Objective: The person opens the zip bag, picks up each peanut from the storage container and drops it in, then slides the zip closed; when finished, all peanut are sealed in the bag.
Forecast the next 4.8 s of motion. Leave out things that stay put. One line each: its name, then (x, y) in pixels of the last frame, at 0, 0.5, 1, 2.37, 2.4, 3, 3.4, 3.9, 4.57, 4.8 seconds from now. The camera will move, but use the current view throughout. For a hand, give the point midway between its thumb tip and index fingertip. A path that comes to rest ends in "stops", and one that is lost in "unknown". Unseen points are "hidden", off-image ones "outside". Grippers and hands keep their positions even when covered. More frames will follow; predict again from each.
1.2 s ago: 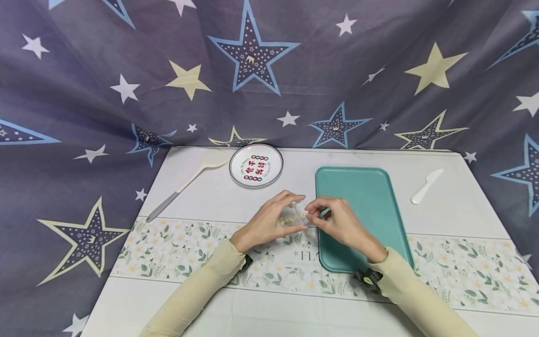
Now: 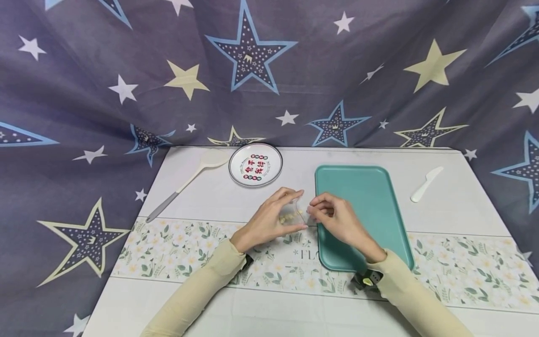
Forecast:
clear zip bag of peanuts: (295, 216) (295, 217) (296, 218) (292, 228) (292, 228) (286, 227) stops
left hand: (299, 208) (300, 210) (301, 211) (278, 202) (278, 202) (271, 197) (269, 200) stops
right hand: (303, 207) (300, 209) (301, 213) (299, 201) (298, 201) (288, 200) (280, 200) (274, 202) stops

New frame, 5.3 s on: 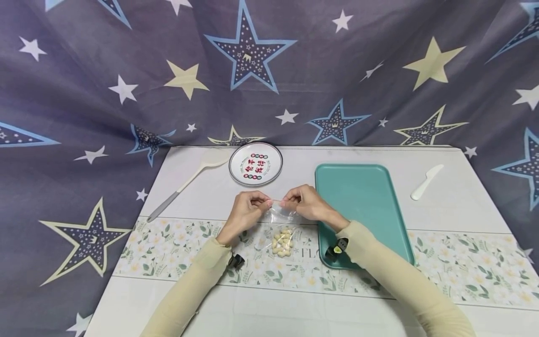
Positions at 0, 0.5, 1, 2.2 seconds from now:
clear zip bag of peanuts: (282, 228) (281, 229) (281, 229) (285, 216)
right hand: (276, 204) (284, 207) (290, 208) (295, 193)

